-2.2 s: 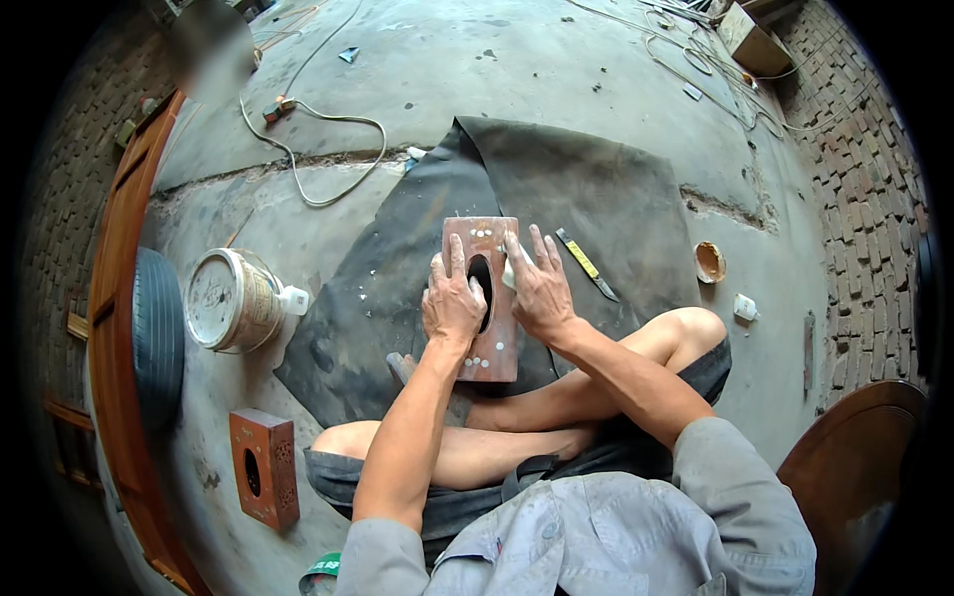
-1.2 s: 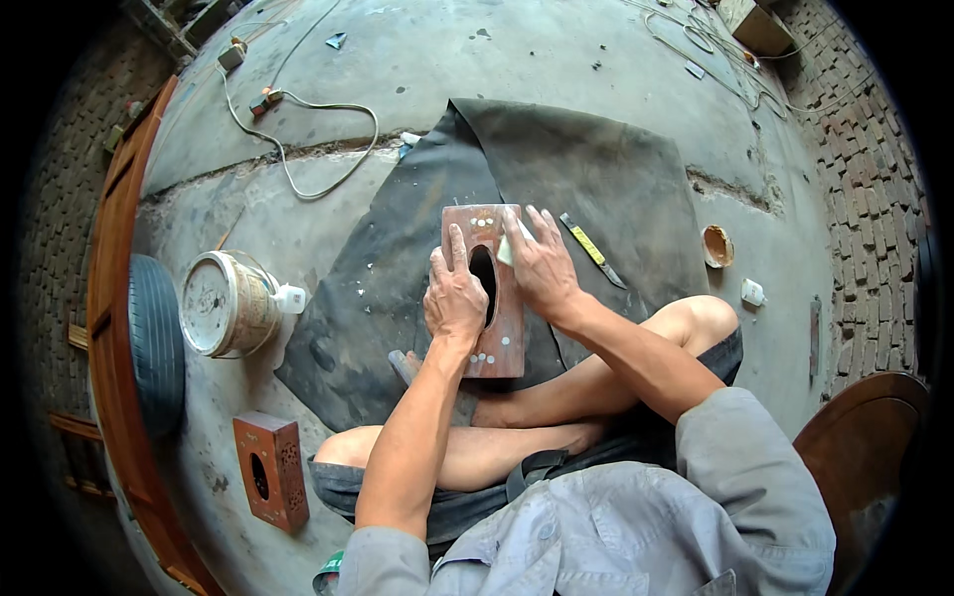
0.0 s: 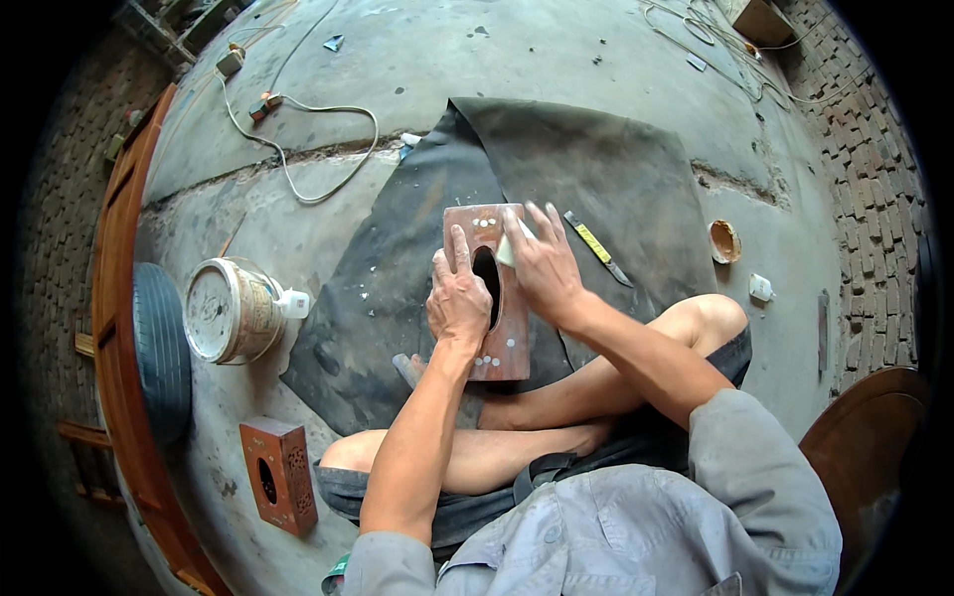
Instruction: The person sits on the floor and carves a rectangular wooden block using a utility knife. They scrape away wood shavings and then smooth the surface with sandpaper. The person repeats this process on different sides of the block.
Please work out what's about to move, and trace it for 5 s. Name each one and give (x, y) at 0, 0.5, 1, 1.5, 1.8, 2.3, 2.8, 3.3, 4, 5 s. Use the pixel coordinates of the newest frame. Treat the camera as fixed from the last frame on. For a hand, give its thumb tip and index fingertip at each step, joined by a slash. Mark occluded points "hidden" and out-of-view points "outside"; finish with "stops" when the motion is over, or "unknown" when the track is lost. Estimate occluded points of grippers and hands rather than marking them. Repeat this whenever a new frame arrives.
pale piece of sandpaper: (507, 250) (494, 246) (504, 237) (477, 233) (469, 228) (451, 235) (470, 228) (470, 226) (470, 246) (493, 249)
left hand: (472, 278)/(453, 228) (470, 278)/(454, 228) (470, 276)/(445, 230) (473, 276)/(444, 231) (478, 274)/(437, 237) stops
right hand: (515, 249)/(512, 210) (505, 243)/(501, 203) (506, 242)/(504, 201) (494, 241)/(478, 199) (479, 238)/(467, 200) (460, 245)/(453, 206) (483, 248)/(479, 200) (482, 247)/(481, 199) (477, 250)/(477, 206) (502, 255)/(504, 212)

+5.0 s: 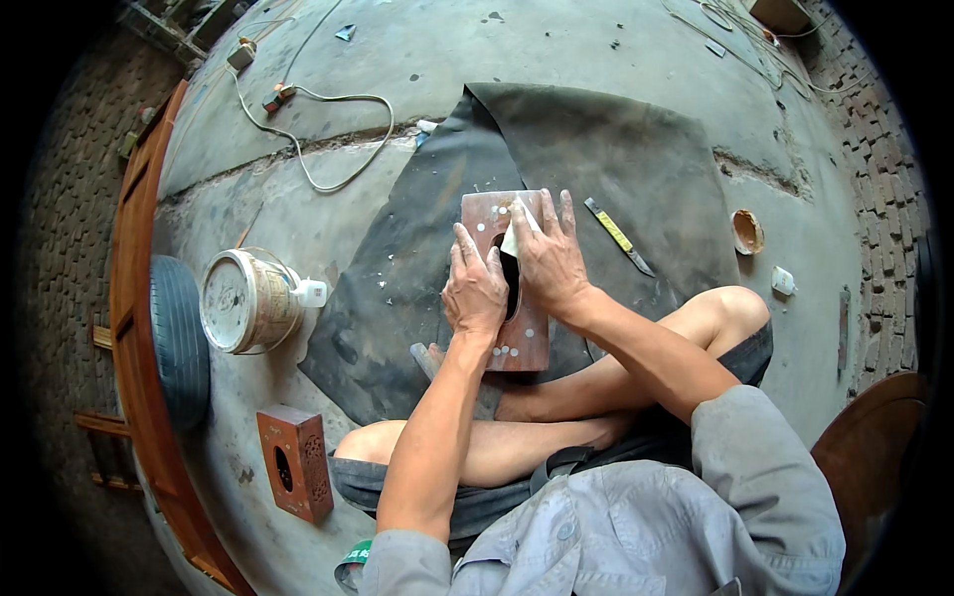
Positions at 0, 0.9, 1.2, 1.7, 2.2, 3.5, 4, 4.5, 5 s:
pale piece of sandpaper: (513, 237) (507, 223) (512, 216) (516, 216) (529, 219) (605, 336) stops
yellow utility knife: (617, 235) (617, 235) (617, 235) (617, 235) (617, 235) (615, 231) (606, 217) (565, 228) (564, 228)
left hand: (496, 250)/(456, 225) (495, 252)/(455, 225) (497, 252)/(457, 225) (496, 250)/(457, 224) (496, 253)/(457, 225) (557, 242)/(540, 197) (492, 206)/(459, 187) (518, 211)/(480, 186) (515, 213)/(478, 186)
right hand: (522, 243)/(523, 199) (518, 240)/(520, 193) (522, 239)/(521, 195) (525, 229)/(526, 185) (536, 236)/(534, 191) (605, 257)/(615, 231) (607, 228)/(607, 209) (578, 241)/(549, 211) (567, 229)/(546, 209)

